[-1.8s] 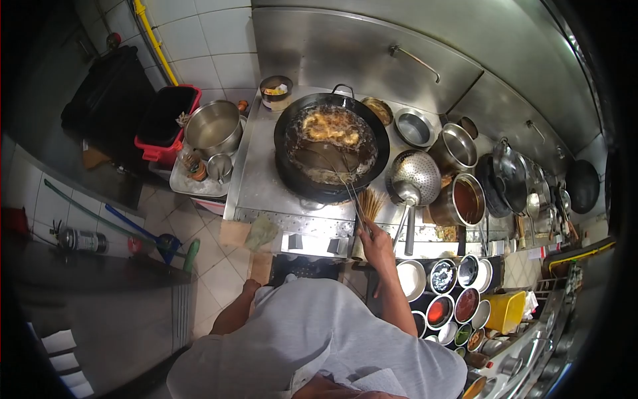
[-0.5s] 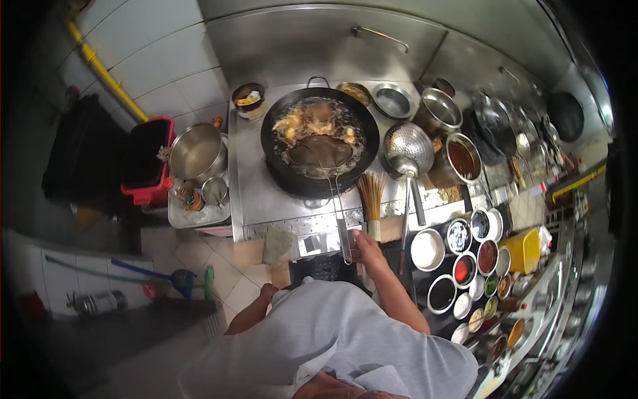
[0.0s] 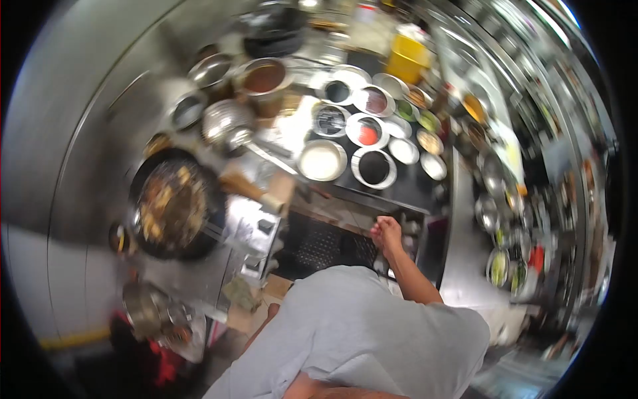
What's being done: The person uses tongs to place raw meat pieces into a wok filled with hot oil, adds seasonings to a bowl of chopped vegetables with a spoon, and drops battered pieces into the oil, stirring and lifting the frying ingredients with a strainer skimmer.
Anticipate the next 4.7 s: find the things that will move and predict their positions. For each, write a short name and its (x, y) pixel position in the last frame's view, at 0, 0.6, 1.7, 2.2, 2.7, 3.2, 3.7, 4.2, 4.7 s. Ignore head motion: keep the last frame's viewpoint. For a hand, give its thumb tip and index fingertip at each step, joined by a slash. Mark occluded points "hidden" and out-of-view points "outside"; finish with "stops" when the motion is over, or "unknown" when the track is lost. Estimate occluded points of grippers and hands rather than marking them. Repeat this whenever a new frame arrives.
steel bowl of chopped vegetables: (498, 267) (498, 267) (477, 230) (410, 175) (400, 156) (399, 158) (395, 156) (387, 157) (385, 154)
small metal seasoning spoon: hidden (422, 163) (422, 163) (422, 163) (417, 165) (429, 171) (402, 131) (394, 137) (399, 137)
left hand: (282, 308)/(281, 309) (313, 256)/(312, 257) (417, 214)/(415, 217) (391, 180)/(392, 180) (387, 167)/(388, 164) (386, 168)/(386, 166) (381, 168)/(383, 168) (374, 171)/(376, 170) (372, 167)/(372, 165)
right hand: (383, 215)/(381, 223) (490, 276)/(486, 276) (478, 253)/(479, 254) (430, 189)/(433, 189) (430, 147)/(430, 146) (450, 159)/(450, 160) (424, 120)/(422, 120) (413, 124)/(412, 123) (424, 124)/(422, 124)

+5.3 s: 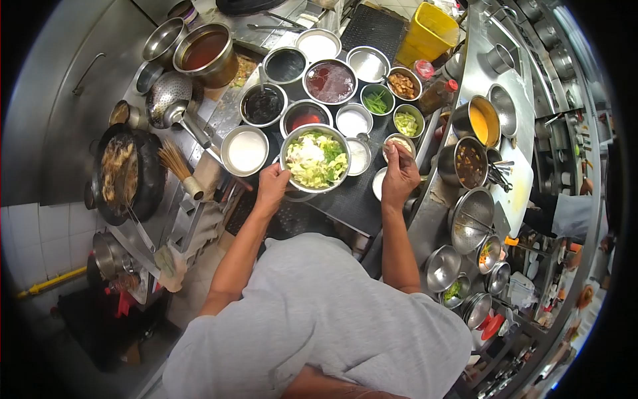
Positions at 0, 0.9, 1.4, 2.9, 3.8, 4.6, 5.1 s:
steel bowl of chopped vegetables: (315, 159) (297, 170) (318, 171) (324, 173) (341, 177) (383, 284) (396, 312)
small metal seasoning spoon: (372, 141) (362, 166) (377, 159) (412, 165) (398, 191) (405, 218) hidden
left hand: (289, 172)/(291, 173) (271, 182)/(277, 180) (287, 181)/(290, 181) (295, 183)/(300, 183) (311, 182)/(314, 184) (353, 270)/(350, 267) (246, 239)/(248, 246)
right hand: (393, 149)/(392, 144) (383, 167)/(383, 165) (397, 168)/(398, 164) (425, 169)/(424, 168) (407, 191)/(408, 190) (375, 307)/(376, 308) (373, 303)/(370, 293)

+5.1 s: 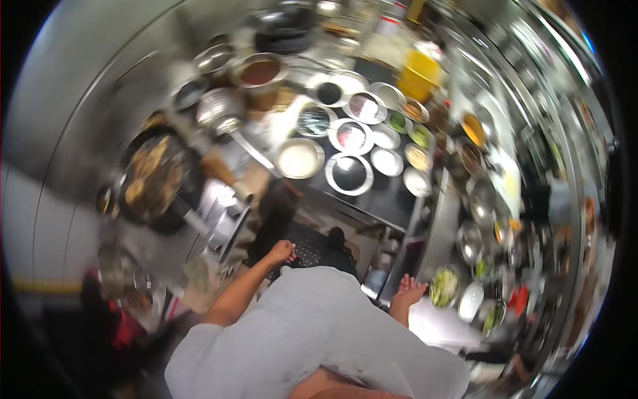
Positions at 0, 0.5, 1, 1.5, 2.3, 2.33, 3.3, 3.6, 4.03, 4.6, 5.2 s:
wire mesh skimmer: (162, 188) (162, 188) (162, 188) (153, 179) (150, 179) (150, 178) (147, 180) stops
left hand: (294, 243)/(294, 252) (259, 304)/(262, 309) (254, 298)/(257, 301) (238, 294)/(241, 297) (175, 194)/(174, 200) (175, 194)/(174, 201) (185, 238)/(175, 234) (198, 279)/(198, 279) (237, 303)/(237, 308) (198, 284)/(184, 289) (200, 272)/(188, 279)
right hand: (424, 282)/(416, 279) (270, 205)/(269, 210) (187, 217)/(188, 210) (194, 200)/(189, 184) (188, 196)/(187, 183) (188, 196)/(186, 182) (193, 196)/(190, 181) (195, 193)/(191, 178) stops

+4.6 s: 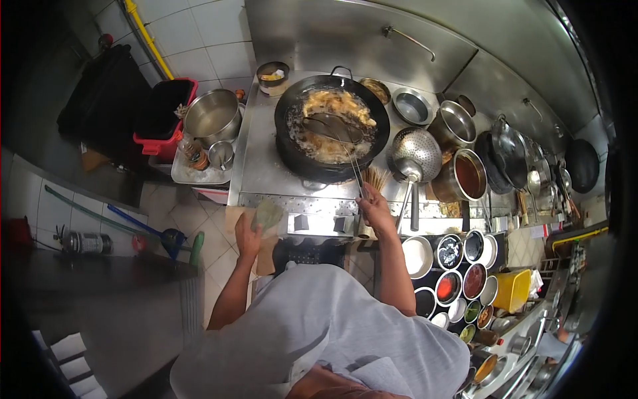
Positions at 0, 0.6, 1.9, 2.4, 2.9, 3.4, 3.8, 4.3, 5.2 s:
gray-green cloth: (267, 214) (266, 210) (300, 182) (306, 212) (316, 225) (329, 218) (320, 218) (320, 212) (256, 204)
left hand: (259, 226)/(245, 214) (269, 220)/(256, 211) (297, 212)/(294, 183) (285, 219)/(294, 199) (286, 223)/(306, 208) (308, 216)/(313, 213) (290, 193)/(310, 196) (305, 208)/(313, 197) (267, 199)/(258, 200)
right hand: (357, 199)/(364, 185) (362, 204)/(368, 189) (297, 200)/(309, 191) (317, 209)/(323, 195) (330, 222)/(329, 208) (347, 214)/(345, 203) (339, 216)/(338, 201) (330, 208)/(333, 198) (345, 217)/(355, 196)

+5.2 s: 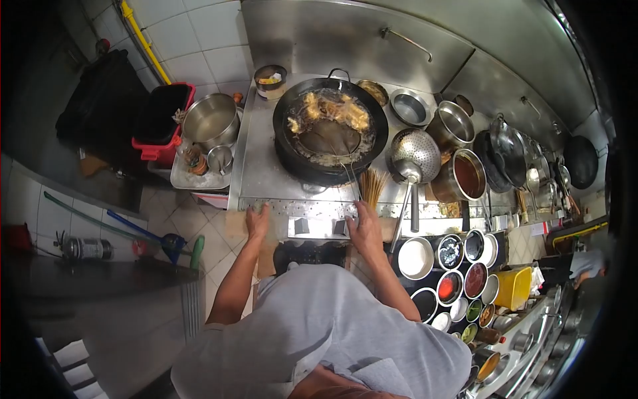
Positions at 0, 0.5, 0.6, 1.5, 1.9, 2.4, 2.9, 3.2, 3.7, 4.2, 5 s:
right hand: (345, 221)/(355, 199) (355, 216)/(363, 196) (356, 213)/(362, 194) (361, 214)/(366, 197) (362, 215)/(368, 199) (361, 216)/(368, 199) (361, 215)/(367, 197) (361, 214)/(367, 197) (359, 214)/(365, 196) (359, 215)/(366, 198) (356, 206)/(362, 188)

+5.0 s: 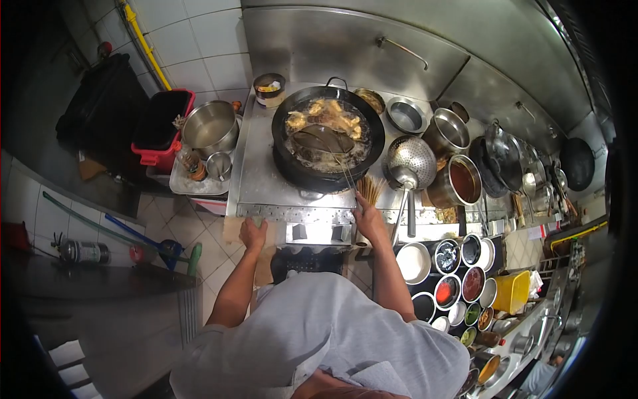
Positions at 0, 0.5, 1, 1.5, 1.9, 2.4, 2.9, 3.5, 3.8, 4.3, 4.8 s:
wire mesh skimmer: (324, 139) (338, 125) (344, 124) (339, 132) (333, 125) (306, 117) (316, 121) (302, 124) (317, 121) (340, 118) (338, 123)
right hand: (354, 211)/(359, 193) (392, 191)/(387, 181) (394, 191)/(386, 181) (391, 199)/(383, 189) (399, 200)/(392, 187) (355, 191)/(353, 178) (370, 205)/(368, 190) (348, 203)/(345, 190) (366, 210)/(364, 194) (378, 202)/(377, 188) (376, 203)/(375, 190)

